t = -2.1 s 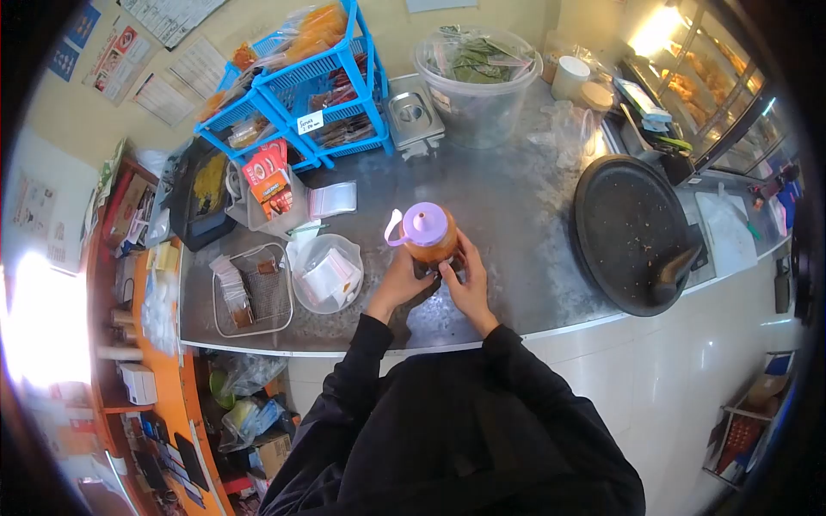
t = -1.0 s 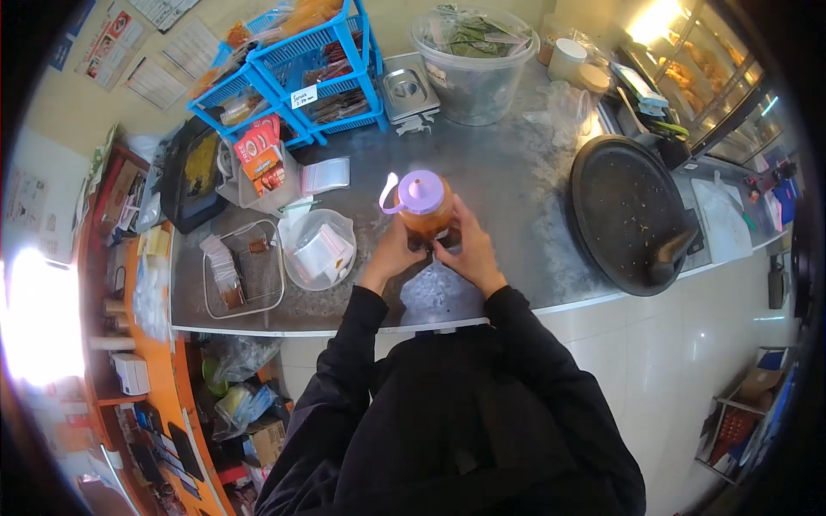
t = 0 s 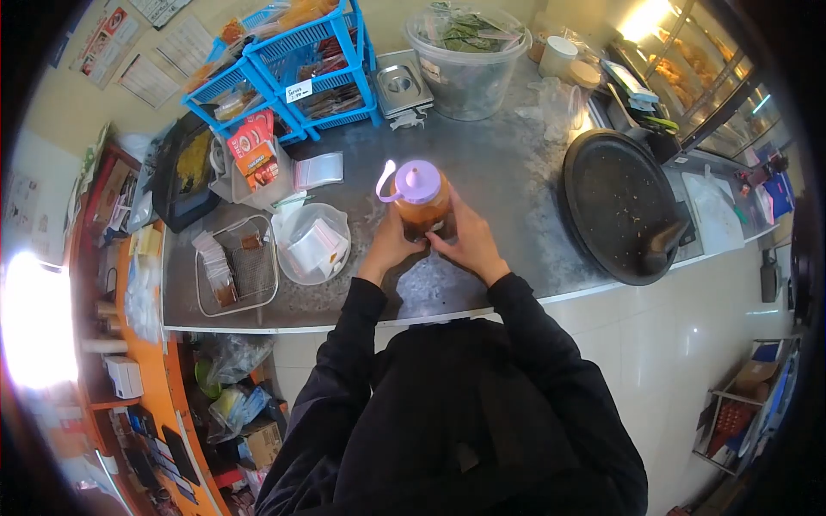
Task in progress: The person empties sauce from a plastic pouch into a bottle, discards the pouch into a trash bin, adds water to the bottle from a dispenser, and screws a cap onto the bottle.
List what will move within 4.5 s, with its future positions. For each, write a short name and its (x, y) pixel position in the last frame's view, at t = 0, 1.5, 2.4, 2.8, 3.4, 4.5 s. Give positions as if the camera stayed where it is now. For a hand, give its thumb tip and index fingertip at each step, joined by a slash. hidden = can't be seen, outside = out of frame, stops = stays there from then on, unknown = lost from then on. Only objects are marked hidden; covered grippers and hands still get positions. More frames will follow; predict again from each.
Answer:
left hand: (425, 243)/(405, 196) (427, 241)/(405, 198) (425, 244)/(404, 202) (425, 243)/(407, 204) (428, 271)/(421, 248) (313, 271)/(313, 269)
right hand: (435, 234)/(448, 185) (433, 232)/(448, 196) (466, 232)/(461, 219) (468, 233)/(467, 226) (465, 255)/(467, 247) (431, 244)/(458, 193)

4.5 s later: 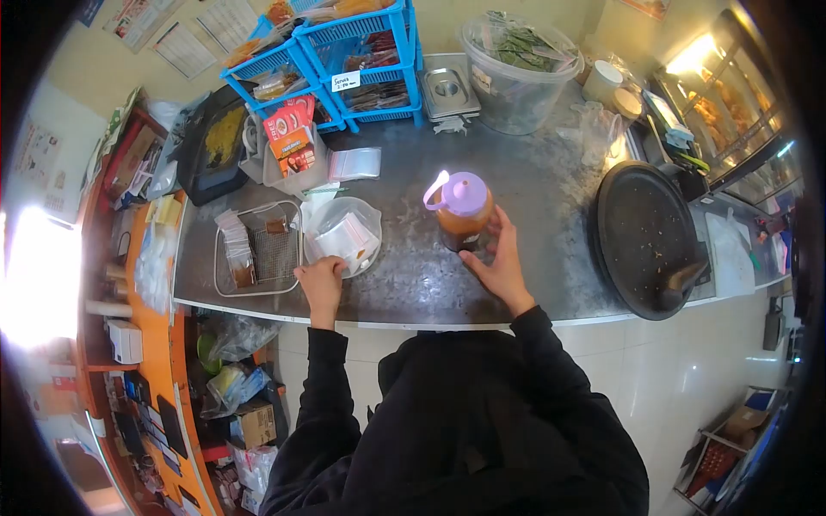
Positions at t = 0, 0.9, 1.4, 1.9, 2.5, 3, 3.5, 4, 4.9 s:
sauce squeeze bottle with purple cap: (465, 209) (463, 207) (464, 206) (464, 207) (464, 208) (469, 184) (475, 101) (462, 74) (445, 100)
left hand: (340, 265)/(339, 262) (465, 236)/(447, 197) (464, 236)/(448, 193) (465, 234)/(448, 191) (466, 234)/(448, 192) (475, 191)/(454, 164) (499, 67)/(446, 45) outside/(409, 12) (469, 25)/(411, 35)
right hand: (464, 254)/(497, 208) (464, 247)/(491, 197) (465, 247)/(493, 197) (467, 242)/(494, 197) (465, 245)/(492, 196) (470, 222)/(498, 166) (498, 175)/(534, 50) (503, 179)/(553, 1) (484, 165)/(513, 25)

